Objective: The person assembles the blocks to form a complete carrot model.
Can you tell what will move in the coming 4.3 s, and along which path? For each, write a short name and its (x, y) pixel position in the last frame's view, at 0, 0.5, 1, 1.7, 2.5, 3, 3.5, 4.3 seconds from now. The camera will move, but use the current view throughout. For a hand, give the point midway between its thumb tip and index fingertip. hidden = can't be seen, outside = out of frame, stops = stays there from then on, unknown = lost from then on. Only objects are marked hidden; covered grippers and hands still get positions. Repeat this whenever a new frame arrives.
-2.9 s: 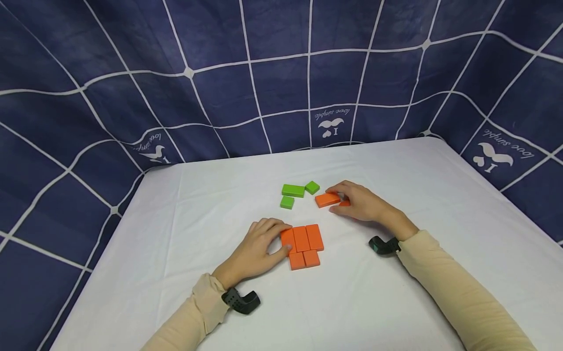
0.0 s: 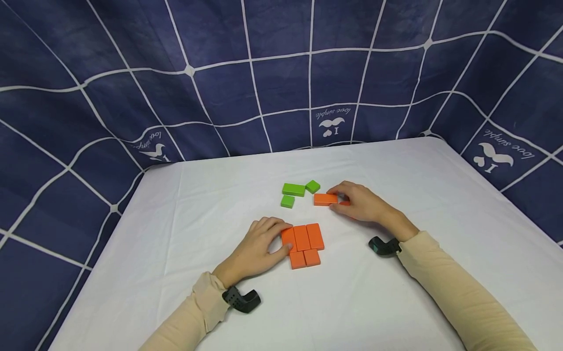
orange rectangular block: (325, 199) (325, 200) (326, 200) (325, 199) (309, 221) (311, 268) (309, 272) (310, 272)
right hand: (328, 202) (328, 202) (328, 202) (328, 202) (313, 228) (313, 272) (312, 278) (312, 279)

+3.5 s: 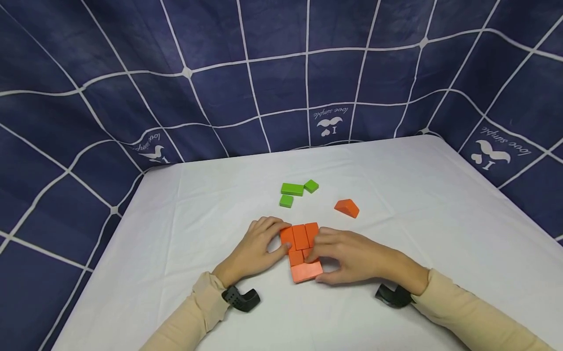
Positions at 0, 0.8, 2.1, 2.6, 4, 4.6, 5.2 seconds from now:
orange triangular block: (347, 207) (347, 207) (345, 206) (345, 206) (314, 240) (308, 271) (308, 283)
right hand: (310, 277) (310, 278) (354, 202) (347, 211) (323, 244) (316, 271) (316, 284)

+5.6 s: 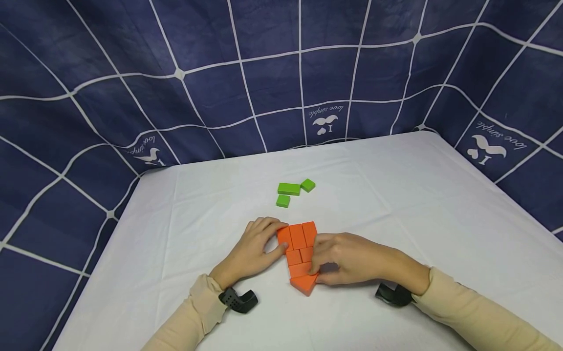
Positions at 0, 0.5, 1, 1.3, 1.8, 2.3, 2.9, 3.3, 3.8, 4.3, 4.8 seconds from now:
right hand: (313, 284) (312, 283) (312, 283) (313, 283) (315, 266) (307, 260) (302, 295) (299, 277) (299, 210) (292, 191) (297, 191)

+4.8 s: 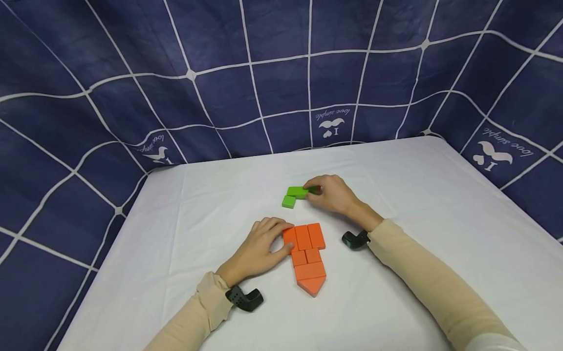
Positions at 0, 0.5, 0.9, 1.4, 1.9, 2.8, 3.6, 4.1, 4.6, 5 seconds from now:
green rectangular block: (298, 192) (300, 206) (300, 219) stops
green square block: (314, 189) (314, 189) (314, 189) (314, 189) (313, 187) (316, 192) (316, 208) (315, 209) stops
right hand: (303, 193) (308, 207) (307, 221) (306, 222) (311, 191) (314, 194) (309, 208) (307, 213) (306, 211) (307, 201)

